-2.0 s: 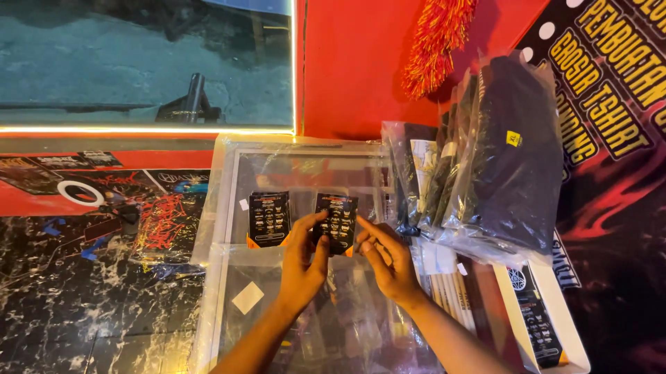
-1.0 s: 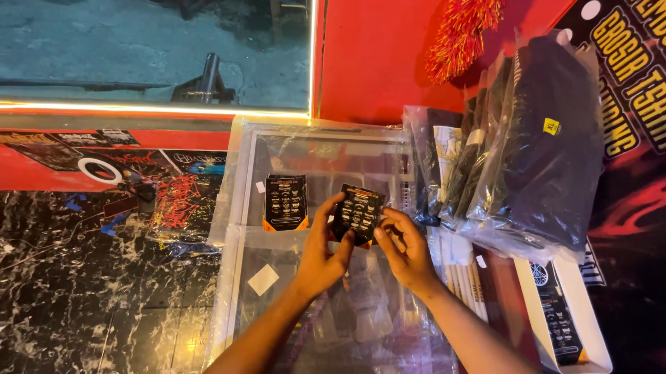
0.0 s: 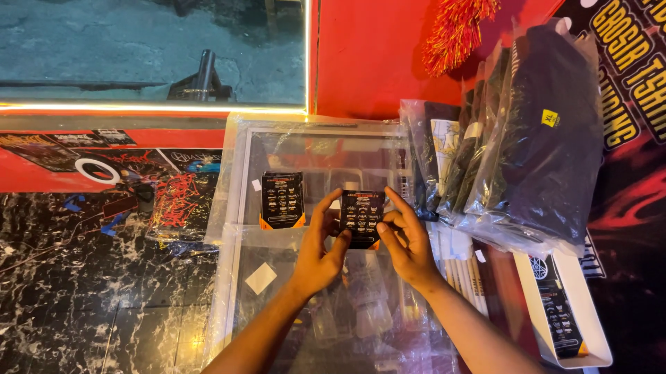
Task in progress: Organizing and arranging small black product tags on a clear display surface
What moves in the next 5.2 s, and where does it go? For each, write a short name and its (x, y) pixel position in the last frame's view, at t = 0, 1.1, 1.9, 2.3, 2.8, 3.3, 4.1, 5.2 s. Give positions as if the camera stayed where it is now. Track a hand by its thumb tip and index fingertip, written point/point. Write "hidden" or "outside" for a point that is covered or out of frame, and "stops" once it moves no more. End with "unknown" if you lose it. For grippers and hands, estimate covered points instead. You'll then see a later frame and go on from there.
black product tag: (361, 219) (361, 221) (355, 230) (365, 211) (367, 203) stops
black product tag: (282, 201) (282, 201) (282, 201) (285, 200) (264, 193) (355, 233) (361, 258) (361, 249)
left hand: (347, 234)/(343, 192) (348, 236)/(341, 190) (264, 194)/(257, 183) (276, 196)/(256, 182) (256, 185)/(246, 185) (345, 225)/(344, 218) (339, 256)/(350, 261) (345, 260)/(348, 262)
right hand: (382, 226)/(387, 189) (381, 229)/(388, 192) (358, 254)/(346, 242) (363, 241)/(356, 228) (363, 243)/(352, 234) (373, 240)/(371, 232) (388, 253)/(378, 261) (384, 251)/(384, 251)

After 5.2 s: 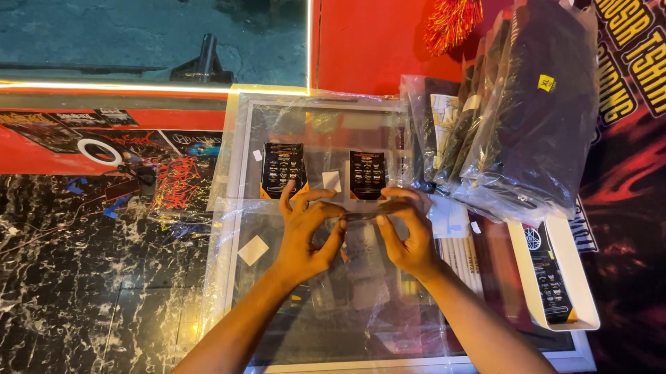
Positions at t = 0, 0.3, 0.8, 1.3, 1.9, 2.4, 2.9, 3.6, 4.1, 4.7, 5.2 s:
black product tag: (360, 216) (358, 201) (347, 192) (365, 173) stops
black product tag: (284, 170) (284, 170) (284, 170) (284, 170) (277, 173) (312, 180) (332, 196) (331, 204) stops
left hand: (344, 222)/(346, 223) (339, 218)/(326, 179) (331, 206)/(330, 189) (285, 179)/(279, 173) (271, 177)/(253, 164) (295, 185)/(294, 174) (320, 204)/(319, 197) (321, 209)/(327, 207) (318, 208)/(319, 210) stops
right hand: (381, 215)/(382, 215) (374, 222)/(386, 189) (364, 224)/(357, 208) (386, 197)/(380, 190) (383, 201)/(372, 199) (318, 199)/(318, 186) (338, 197)/(332, 194) (336, 205)/(339, 201) (336, 206)/(342, 200) (335, 208)/(338, 204) (329, 208)/(334, 207)

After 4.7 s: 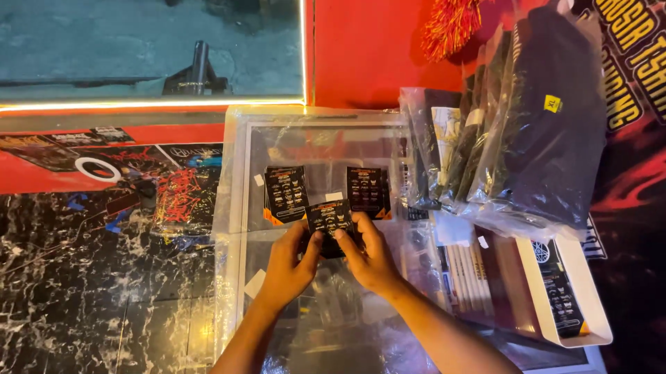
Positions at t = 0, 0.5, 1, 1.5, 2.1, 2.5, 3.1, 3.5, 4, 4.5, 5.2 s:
black product tag: (332, 228) (332, 232) (331, 235) (331, 235) (329, 231) (328, 230) (327, 230) (323, 233) (322, 233) (324, 235) (320, 256)
left hand: (320, 232)/(322, 233) (319, 233)/(322, 228) (319, 233)/(323, 231) (322, 232)/(324, 232) (318, 231)/(324, 229) (318, 230)/(324, 228) (315, 230)/(321, 226) (313, 230)/(319, 224) (317, 233)/(320, 222) (314, 235)/(317, 230) (308, 245)/(318, 250)
right hand: (337, 232)/(340, 226) (332, 234)/(337, 232) (329, 233)/(333, 237) (330, 233)/(331, 234) (336, 232)/(334, 229) (342, 225)/(340, 225) (340, 225)/(341, 226) (335, 229)/(337, 232) (335, 227)/(336, 227) (334, 235)/(332, 229) (344, 240)/(345, 247)

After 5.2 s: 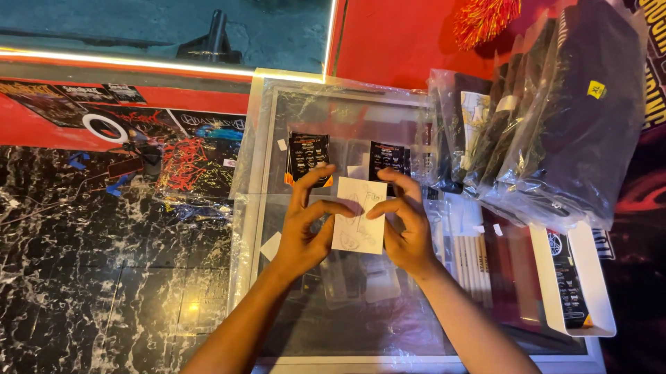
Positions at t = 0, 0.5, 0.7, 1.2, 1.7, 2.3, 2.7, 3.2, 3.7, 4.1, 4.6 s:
black product tag: (359, 215) (368, 194) (390, 174) (384, 177) (384, 177) (384, 177) hidden hidden hidden hidden hidden
black product tag: (309, 158) (309, 158) (309, 158) (303, 163) (337, 174) (356, 199) (390, 174) (380, 175) (380, 175) hidden hidden
black product tag: hidden hidden hidden hidden (298, 168) (298, 168) (298, 168) (284, 154) (370, 202) (391, 180) (386, 179)
left hand: (339, 209)/(350, 214) (342, 202)/(342, 180) (310, 184)/(307, 172) (306, 179)/(280, 168) (330, 184)/(322, 181) (350, 197)/(347, 190) (301, 163)/(278, 149) (289, 156)/(277, 166) (357, 189)/(363, 177) (383, 179)/(381, 172) (304, 164)/(272, 157)
right hand: (372, 210)/(373, 216) (379, 198)/(379, 189) (401, 178)/(414, 163) (379, 190)/(385, 168) (357, 189)/(360, 166) (370, 202)/(375, 194) (396, 180)/(412, 159) (345, 178)/(345, 169) (380, 181)/(376, 177) (406, 180)/(414, 159) (362, 181)/(362, 167)

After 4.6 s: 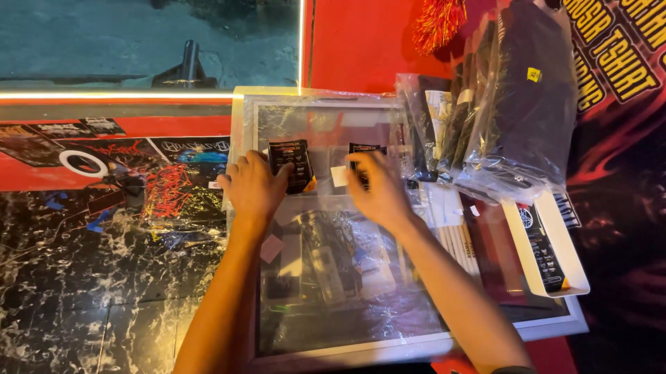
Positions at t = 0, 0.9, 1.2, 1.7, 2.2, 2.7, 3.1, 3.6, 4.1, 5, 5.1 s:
black product tag: (366, 164) (380, 147) (380, 147) hidden hidden hidden hidden hidden hidden hidden hidden
black product tag: (291, 165) (347, 161) (359, 175) (356, 159) (369, 167) (365, 154) (365, 154) hidden hidden hidden hidden
black product tag: hidden (288, 162) (288, 162) (288, 162) (288, 162) (312, 160) (352, 182) (374, 162) (373, 154) stops
black product tag: hidden hidden hidden hidden hidden hidden (290, 161) (290, 161) (284, 157) (362, 166) (365, 165)
left hand: (290, 168)/(260, 164) (333, 165)/(337, 158) (344, 176)/(347, 178) (346, 173)/(345, 164) (290, 170)/(267, 148) (313, 156)/(308, 147) (343, 180)/(348, 173) (302, 160)/(290, 144) (287, 164)/(265, 157) (339, 174)/(344, 168) (342, 176)/(346, 169)
right hand: (347, 176)/(345, 163) (347, 170)/(345, 160) (353, 178)/(359, 172) (359, 172)/(364, 164) (373, 175)/(388, 154) (335, 180)/(342, 162) (359, 180)/(358, 180) (385, 167)/(392, 148) (375, 170)/(381, 152) (350, 179)/(347, 170) (353, 177)/(352, 166)

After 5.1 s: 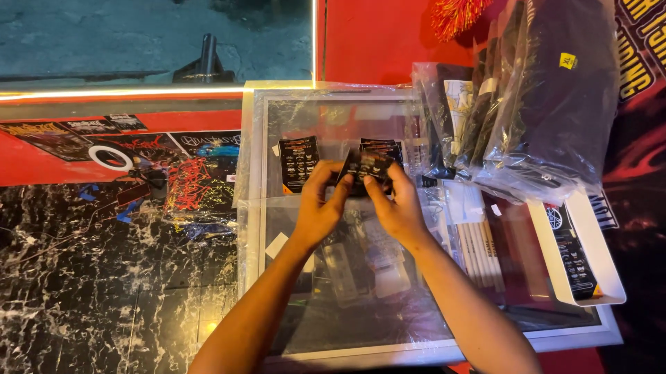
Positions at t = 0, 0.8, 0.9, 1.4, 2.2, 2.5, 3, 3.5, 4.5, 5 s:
black product tag: (365, 172) (376, 163) (380, 157) (380, 157) (380, 157) (380, 157) hidden hidden hidden hidden
black product tag: (299, 163) (299, 163) (299, 163) (294, 158) (361, 183) (359, 167) (384, 165) (385, 159) (385, 159) hidden
black product tag: hidden hidden hidden hidden (297, 159) (297, 159) (297, 159) (293, 156) (363, 169) (386, 166)
left hand: (350, 176)/(354, 168) (298, 160)/(282, 145) (301, 165)/(278, 148) (291, 157)/(271, 150) (349, 187)/(356, 183) (352, 177)/(347, 171) (298, 164)/(274, 150) (288, 159)/(270, 154) (357, 179)/(353, 168) (298, 169)/(270, 146)
right hand: (361, 177)/(361, 165) (390, 174)/(405, 145) (390, 174)/(406, 145) (387, 169)/(397, 145) (378, 177)/(368, 180) (370, 178)/(379, 157) (391, 179)/(404, 150) (388, 172)/(398, 146) (372, 176)/(375, 169) (390, 178)/(404, 153)

